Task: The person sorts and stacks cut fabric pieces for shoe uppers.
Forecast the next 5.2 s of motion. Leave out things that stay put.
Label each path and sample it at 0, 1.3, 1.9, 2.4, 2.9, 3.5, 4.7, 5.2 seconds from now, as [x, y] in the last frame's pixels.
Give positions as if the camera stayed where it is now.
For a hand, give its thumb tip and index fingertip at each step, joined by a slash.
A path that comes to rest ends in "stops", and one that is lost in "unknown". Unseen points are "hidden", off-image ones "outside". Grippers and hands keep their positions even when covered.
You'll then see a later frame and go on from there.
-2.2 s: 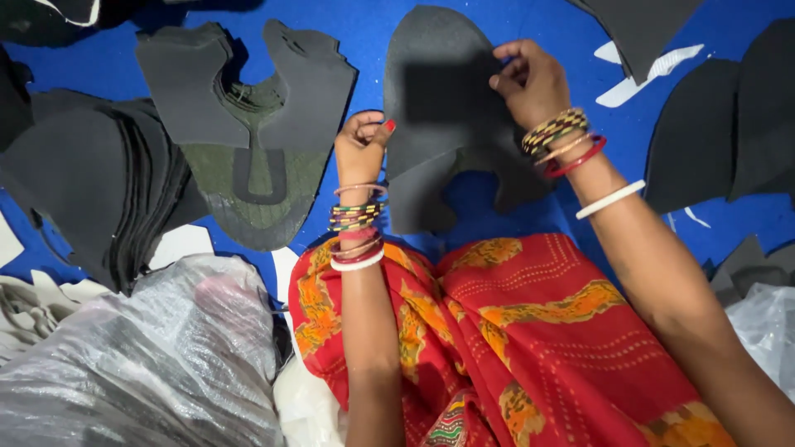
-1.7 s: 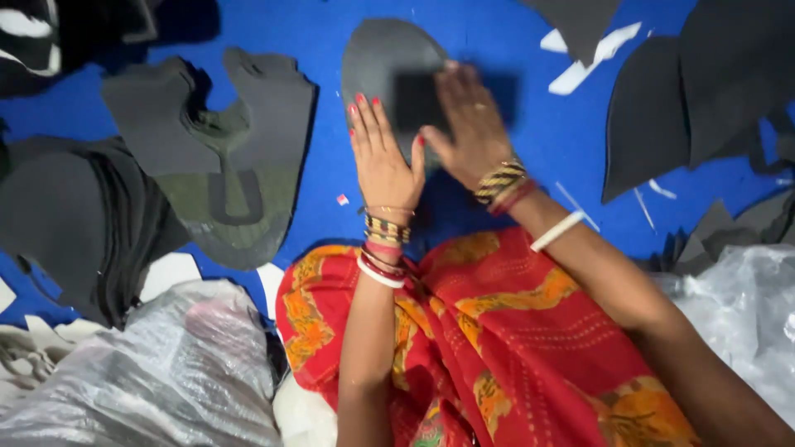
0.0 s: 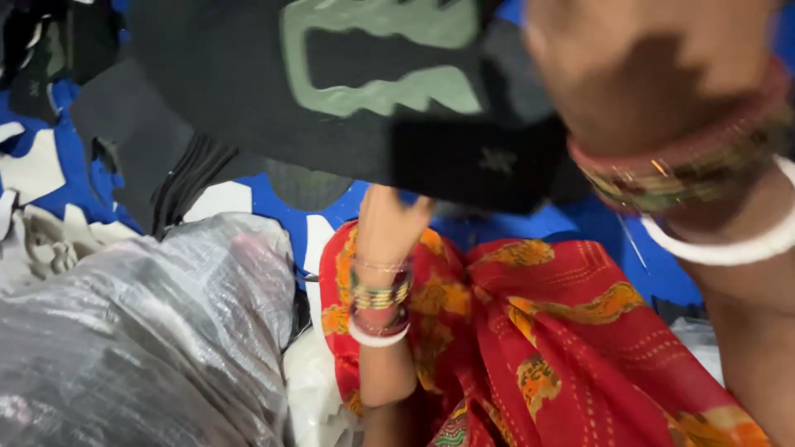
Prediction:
green and grey shoe upper: [360, 87] [499, 139] [535, 128] [535, 128] [535, 128] [535, 128] hidden hidden
dark grey rounded lining piece: [691, 34] [691, 34] [681, 32] [521, 102] [497, 89] [493, 87] [500, 94] [500, 94]
left hand: [432, 187]/[409, 153] [439, 180]/[417, 159] [472, 154]/[445, 111] [475, 151]/[461, 124] [444, 123]/[434, 100] [429, 124]/[424, 119] [490, 141]/[471, 95] [488, 140]/[478, 100]
right hand: [451, 34]/[415, 8] [561, 132]/[593, 121] [713, 67]/[731, 69] [548, 115]/[552, 97] [514, 89]/[536, 63] [521, 84]/[548, 72] [466, 172]/[477, 117] [482, 120]/[522, 74]

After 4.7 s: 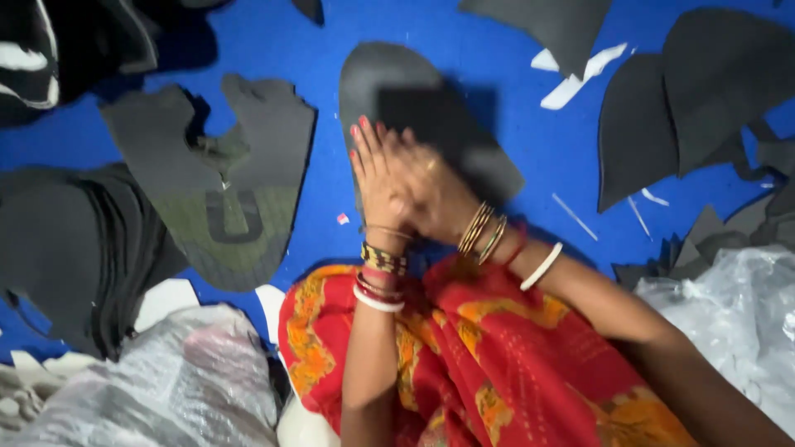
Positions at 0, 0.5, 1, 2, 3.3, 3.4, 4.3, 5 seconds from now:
green and grey shoe upper: [221, 184] [221, 184] [221, 184] [201, 211] [408, 137] stops
dark grey rounded lining piece: [553, 22] [553, 22] [553, 22] [553, 22] [508, 26] [506, 27] [479, 89] [394, 110]
left hand: [411, 157]/[376, 119] [410, 156]/[385, 121] [422, 159]/[397, 124] [226, 237]/[202, 226] [421, 199]/[341, 172] [420, 203]/[336, 173] [452, 171]/[375, 103] [361, 157]/[339, 135]
right hand: [387, 209]/[382, 147] [394, 143]/[418, 85] [346, 89]/[341, 37] [361, 172]/[338, 122] unknown

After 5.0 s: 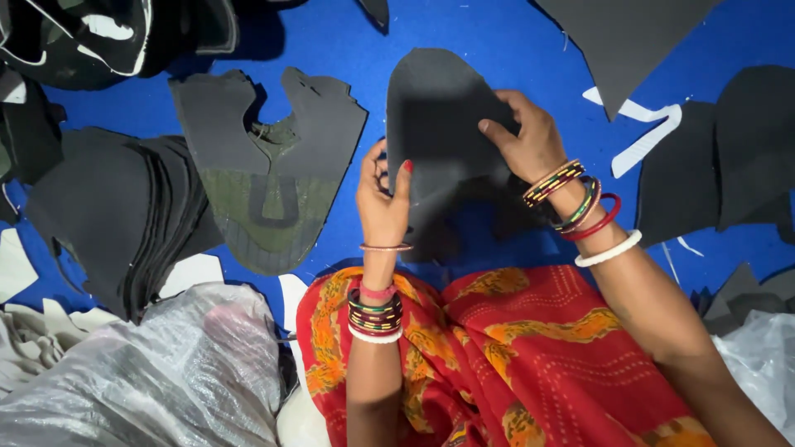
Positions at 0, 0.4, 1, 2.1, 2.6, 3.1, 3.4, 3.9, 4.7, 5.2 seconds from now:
dark grey rounded lining piece: [447, 124] [449, 120] [451, 109] [459, 109] [459, 109] [459, 109] hidden hidden hidden hidden
green and grey shoe upper: [270, 171] [270, 171] [270, 171] [270, 171] [270, 171] [276, 161] [439, 177] [457, 151] stops
dark grey rounded lining piece: [621, 35] [621, 35] [621, 35] [621, 35] [621, 35] [621, 35] [621, 35] [621, 35] [598, 41] [513, 148]
left hand: [408, 165]/[389, 140] [406, 158]/[388, 139] [399, 147]/[390, 155] [461, 153]/[432, 115] [301, 211]/[237, 241] [272, 226]/[225, 238] [345, 279]/[358, 247] [408, 164]/[389, 142] [468, 213]/[379, 150] [472, 189]/[458, 146]
right hand: [482, 124]/[498, 94] [483, 122]/[504, 95] [498, 109]/[523, 97] [399, 78]/[404, 40] [414, 121]/[428, 64] [406, 200]/[401, 168] [437, 226]/[410, 158] [470, 116]/[501, 95] [641, 38]/[669, 41] [533, 144]/[557, 95]

